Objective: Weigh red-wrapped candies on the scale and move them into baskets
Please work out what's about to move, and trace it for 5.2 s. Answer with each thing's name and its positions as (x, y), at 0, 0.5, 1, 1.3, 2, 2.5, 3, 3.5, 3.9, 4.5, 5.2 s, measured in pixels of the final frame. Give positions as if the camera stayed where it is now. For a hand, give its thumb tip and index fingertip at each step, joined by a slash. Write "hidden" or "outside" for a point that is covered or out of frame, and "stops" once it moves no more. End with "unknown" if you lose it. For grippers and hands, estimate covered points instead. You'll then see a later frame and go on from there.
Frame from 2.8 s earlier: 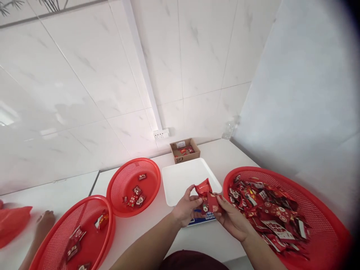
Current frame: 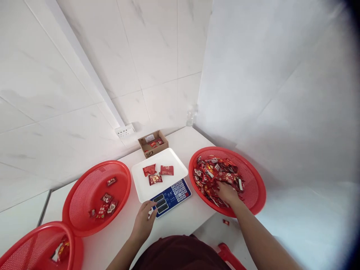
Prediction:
left hand: (156, 209)/(158, 205) (158, 211)/(160, 208) (157, 216)/(161, 211) (156, 217)/(160, 212) (152, 220)/(157, 214) (150, 223)/(154, 220) (158, 227)/(162, 225) (157, 234)/(160, 230) (155, 240)/(159, 236) (147, 262)/(151, 240) (148, 266)/(155, 248)
right hand: (216, 190)/(215, 183) (210, 189)/(210, 190) (208, 187)/(208, 184) (211, 186)/(211, 184) (170, 181)/(165, 175) (189, 180)/(185, 177) (212, 196)/(211, 193) (210, 195)/(208, 192) (208, 197)/(206, 194) (210, 217)/(212, 204) (218, 210)/(219, 200)

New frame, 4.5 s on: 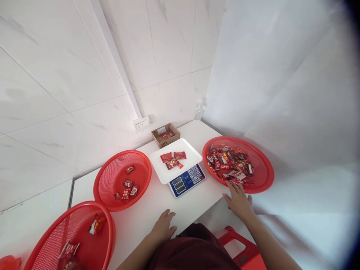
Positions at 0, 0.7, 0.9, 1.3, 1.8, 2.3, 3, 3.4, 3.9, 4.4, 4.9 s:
red plastic basket: (123, 180) (123, 180) (123, 180) (123, 180) (123, 180) (123, 180) (123, 180) (129, 202) outside (71, 246) (71, 246)
red plastic basket: (70, 240) (70, 240) (70, 240) (70, 240) (70, 240) (70, 240) (65, 261) (51, 241) (127, 181) stops
left hand: (174, 228)/(174, 213) (176, 231)/(178, 219) (182, 220)/(182, 211) (209, 186)/(202, 183) (228, 172)/(217, 166) (190, 180)/(187, 178) (113, 203)/(92, 211) (96, 211)/(91, 206) (97, 214)/(108, 201) (133, 174)/(133, 166) (169, 165)/(170, 162)
right hand: (226, 192)/(227, 182) (233, 186)/(233, 178) (236, 173)/(238, 167) (237, 167)/(240, 158) (235, 171)/(230, 166) (229, 178)/(225, 176) (223, 179)/(220, 176) (223, 179)/(220, 178) (226, 184)/(222, 182) (225, 182)/(221, 181) (224, 180)/(221, 179)

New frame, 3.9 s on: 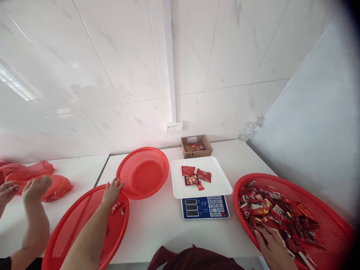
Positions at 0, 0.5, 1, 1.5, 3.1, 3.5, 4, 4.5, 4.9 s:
red plastic basket: (85, 231) (82, 218) stops
red and yellow candy packet: (188, 171) (188, 171) (188, 171) (188, 171) (151, 176) stops
left hand: (114, 192)/(124, 184) (150, 172)/(153, 164) (188, 179)/(190, 176) (182, 176)/(183, 168) (157, 174)/(153, 166) (202, 194)/(210, 190) unknown
right hand: (258, 240)/(251, 234) (257, 237)/(251, 232) (256, 235)/(252, 230) (255, 233)/(251, 229) (256, 234)/(251, 229) (258, 238)/(249, 233) (255, 233)/(251, 228) stops

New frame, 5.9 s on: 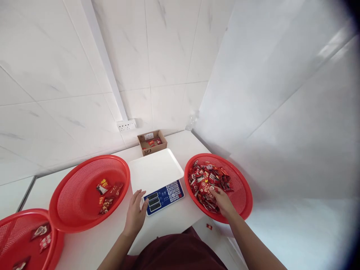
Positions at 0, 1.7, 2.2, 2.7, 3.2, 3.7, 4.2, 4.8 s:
red packet with white circles: hidden (155, 209) (158, 208) (158, 208) (159, 212) (146, 218) (143, 219) (145, 217)
small red and black candy: hidden hidden hidden hidden hidden (168, 168) (149, 168) (149, 168)
left hand: (146, 199)/(146, 193) (151, 204)/(152, 202) (156, 203)/(155, 202) (156, 203)/(156, 202) (156, 205)/(156, 205) (141, 214)/(141, 214) (136, 217)/(137, 217) (140, 214)/(141, 214)

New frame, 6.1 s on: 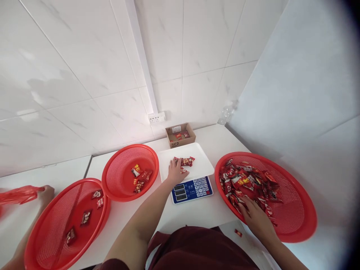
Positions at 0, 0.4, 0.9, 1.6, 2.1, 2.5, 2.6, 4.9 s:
left hand: (189, 173)/(182, 158) (194, 169)/(195, 162) (167, 179)/(168, 179) (173, 238)/(174, 236) (159, 241)/(160, 246) (163, 231)/(166, 231) (168, 225)/(170, 223) (182, 202)/(181, 199)
right hand: (240, 204)/(237, 198) (240, 204)/(238, 198) (238, 204)/(235, 203) (239, 205)/(235, 202) (236, 204)/(236, 198) (256, 197)/(256, 194) (257, 196)/(259, 191) unknown

